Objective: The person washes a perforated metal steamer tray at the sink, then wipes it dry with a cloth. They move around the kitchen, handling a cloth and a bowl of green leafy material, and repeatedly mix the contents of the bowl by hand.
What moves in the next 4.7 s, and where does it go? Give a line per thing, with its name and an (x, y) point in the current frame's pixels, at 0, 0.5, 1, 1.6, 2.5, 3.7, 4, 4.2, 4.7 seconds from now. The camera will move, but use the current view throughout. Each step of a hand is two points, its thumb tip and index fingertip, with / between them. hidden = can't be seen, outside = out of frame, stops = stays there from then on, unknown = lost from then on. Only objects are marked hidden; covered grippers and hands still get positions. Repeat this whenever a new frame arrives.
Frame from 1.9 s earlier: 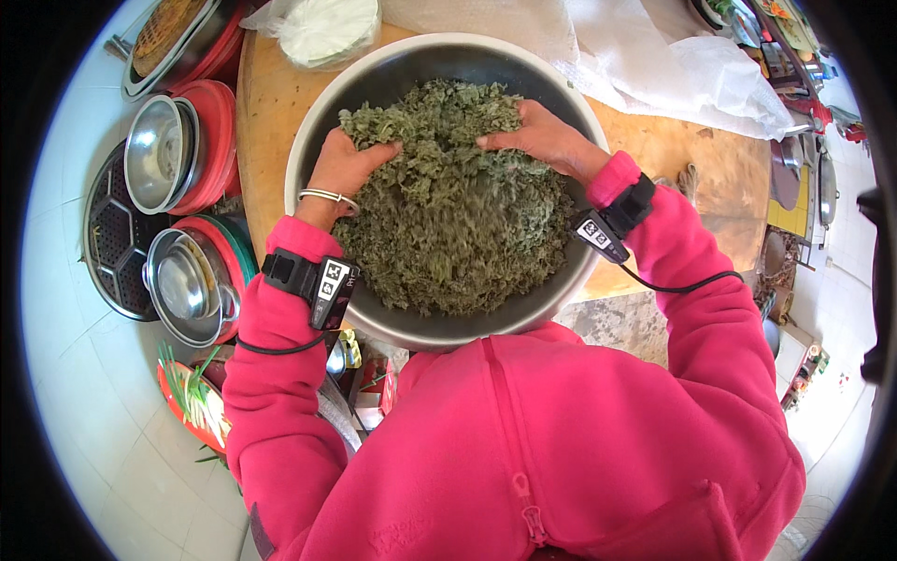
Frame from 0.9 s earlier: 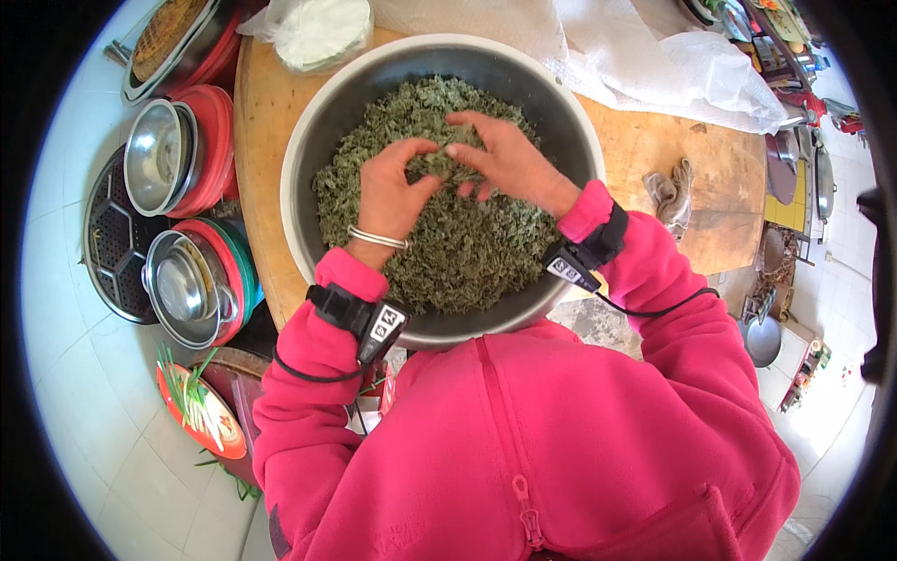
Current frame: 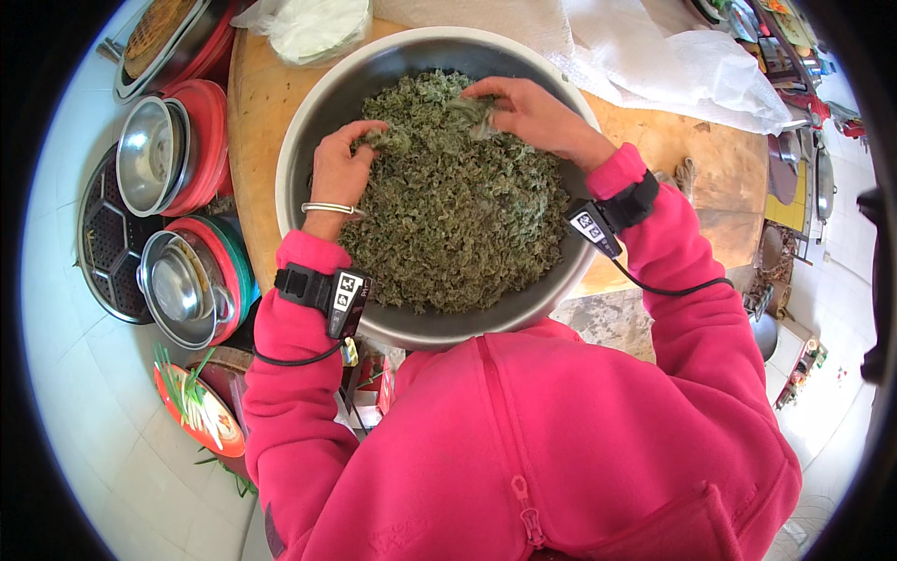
left hand: (379, 142)/(380, 126) (396, 148)/(400, 118) (424, 180)/(420, 142) (359, 160)/(339, 127) (365, 166)/(347, 162) (427, 193)/(403, 150) (389, 174)/(378, 154) (394, 168)/(392, 143) (387, 182)/(398, 161)
right hand: (481, 126)/(465, 100) (445, 139)/(434, 112) (437, 179)/(431, 140) (515, 140)/(508, 96) (510, 147)/(528, 115) (442, 187)/(439, 154) (493, 162)/(483, 141) (495, 151)/(490, 134) (476, 167)/(460, 145)

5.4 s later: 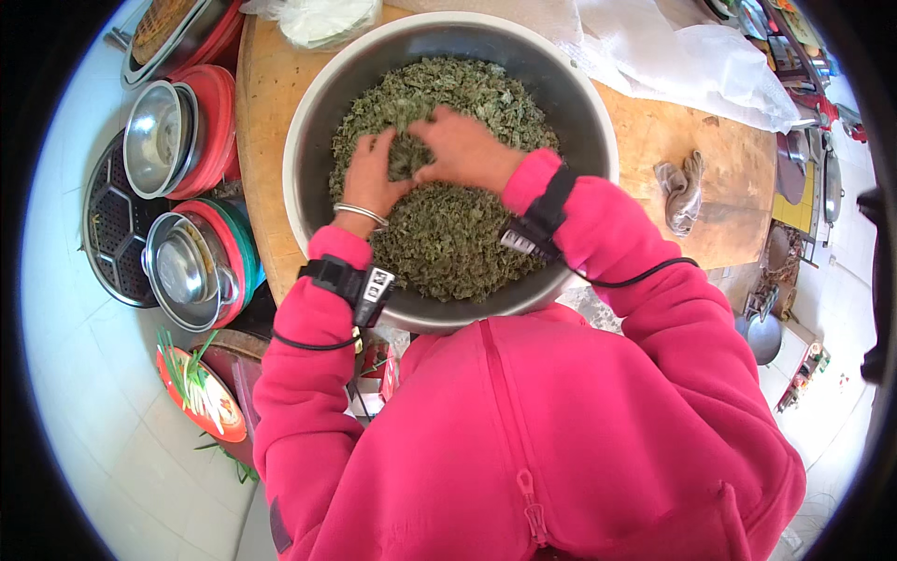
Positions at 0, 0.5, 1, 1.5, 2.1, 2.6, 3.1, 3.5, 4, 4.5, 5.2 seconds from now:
chopped green leaves: (446, 189) (445, 182) (453, 180) (454, 181) (449, 169) (454, 182) (454, 178) (452, 168) (447, 175) stops
left hand: (394, 170)/(390, 138) (420, 157)/(418, 153) (385, 239)/(366, 165) (412, 207)/(421, 167) (441, 233)/(421, 187) (370, 157)/(351, 136) (404, 160)/(405, 148) (423, 190)/(417, 153) (396, 195)/(382, 149) (417, 173)/(419, 164) (415, 193)/(395, 159)
right hand: (433, 156)/(419, 132) (421, 162)/(419, 128) (553, 199)/(536, 143) (509, 172)/(495, 138) (451, 224)/(447, 176) (506, 118)/(505, 91) (500, 153)/(494, 109) (444, 197)/(431, 180) (507, 163)/(501, 140) (495, 175)/(471, 166) (490, 174)/(494, 136)

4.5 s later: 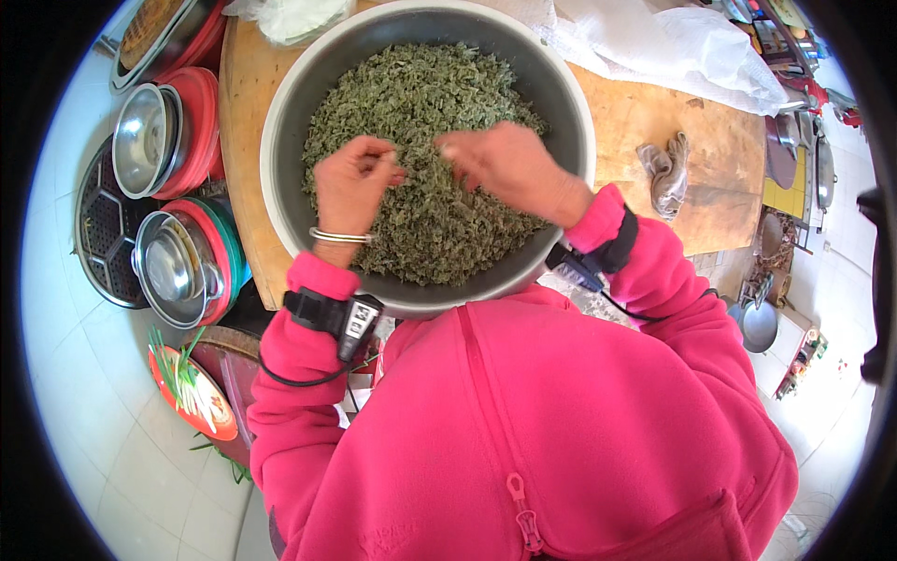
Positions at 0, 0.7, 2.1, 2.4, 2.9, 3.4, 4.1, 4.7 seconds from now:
left hand: (390, 159)/(393, 151) (391, 180)/(372, 149) (334, 169)/(321, 171) (393, 135)/(366, 158) (359, 88)/(338, 71) (333, 166)/(324, 166) (359, 169)/(352, 171) (420, 202)/(407, 159)
right hand: (468, 157)/(443, 149) (464, 158)/(469, 122) (527, 113)/(532, 121) (450, 120)/(456, 130) (485, 113)/(480, 89) (527, 156)/(521, 134) (509, 141)/(513, 120) (487, 178)/(472, 158)

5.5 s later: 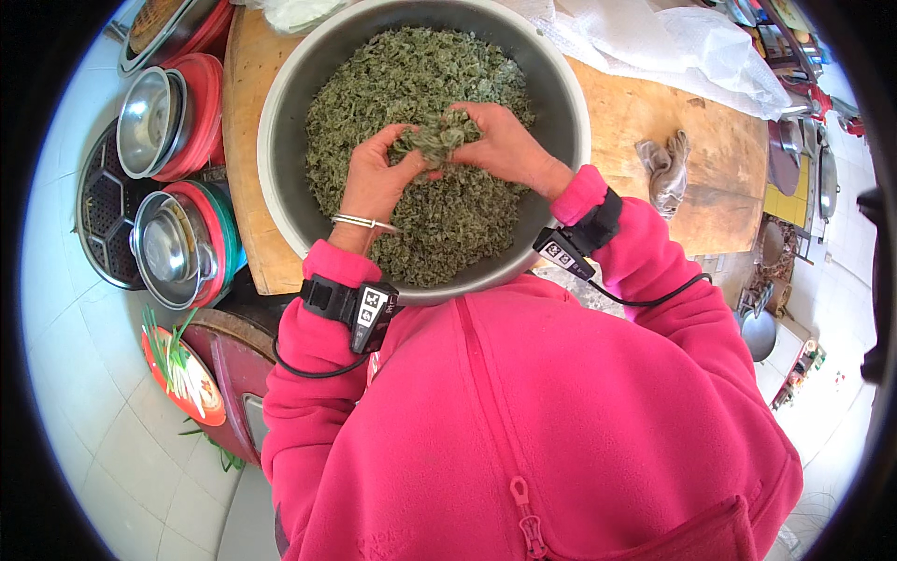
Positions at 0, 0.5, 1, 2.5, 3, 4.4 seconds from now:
left hand: (423, 152)/(422, 132) (364, 152)/(366, 123) (358, 134)/(378, 114) (343, 130)/(348, 108) (361, 135)/(351, 131) (406, 209)/(383, 193)
right hand: (451, 143)/(440, 125) (476, 121)/(460, 100) (499, 103)/(480, 85) (487, 125)/(483, 113) (481, 116)/(468, 98) (448, 199)/(460, 199)

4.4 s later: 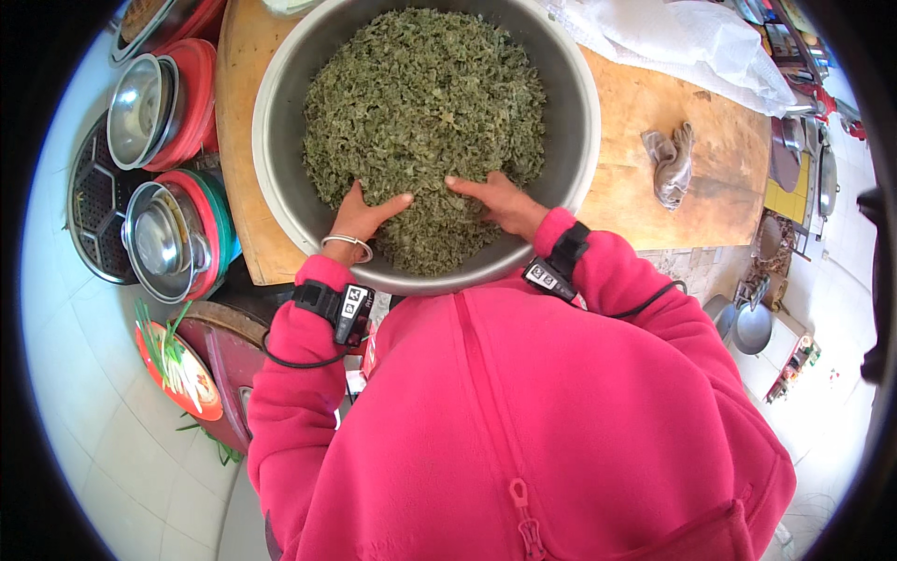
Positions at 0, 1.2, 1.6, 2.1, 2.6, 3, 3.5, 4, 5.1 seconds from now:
left hand: (407, 194)/(383, 178) (420, 183)/(398, 142) (356, 155)/(334, 114) (409, 165)/(399, 123) (356, 129)/(362, 124) (362, 135)/(357, 121) (388, 150)/(374, 116) (336, 160)/(322, 134) (317, 122)/(307, 133)
right hand: (452, 185)/(463, 184) (443, 178)/(438, 154) (497, 104)/(485, 78) (449, 162)/(445, 116) (511, 102)/(496, 77) (499, 81)/(496, 69) (461, 123)/(439, 87) (534, 109)/(502, 54) (545, 83)/(542, 82)

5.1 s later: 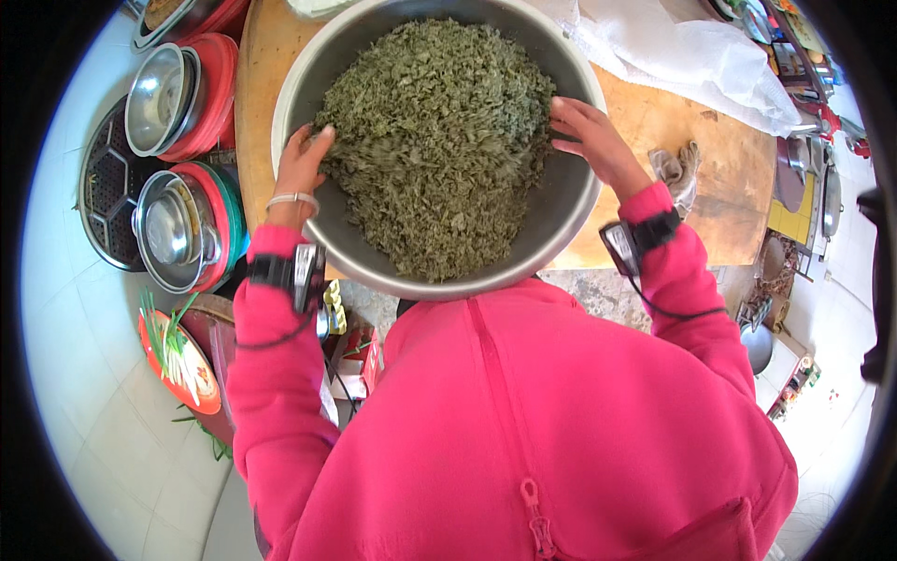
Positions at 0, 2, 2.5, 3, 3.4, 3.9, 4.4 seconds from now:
left hand: (336, 125)/(324, 136) (370, 122)/(385, 133) (377, 145)/(377, 116) (376, 168)/(385, 182) (383, 151)/(391, 156) (393, 190)/(398, 198) (388, 164)/(394, 153)
right hand: (557, 100)/(554, 99) (483, 125)/(484, 127) (488, 124)/(492, 110) (502, 146)/(488, 168) (487, 132)/(464, 143) (499, 172)/(486, 199) (495, 127)/(463, 131)

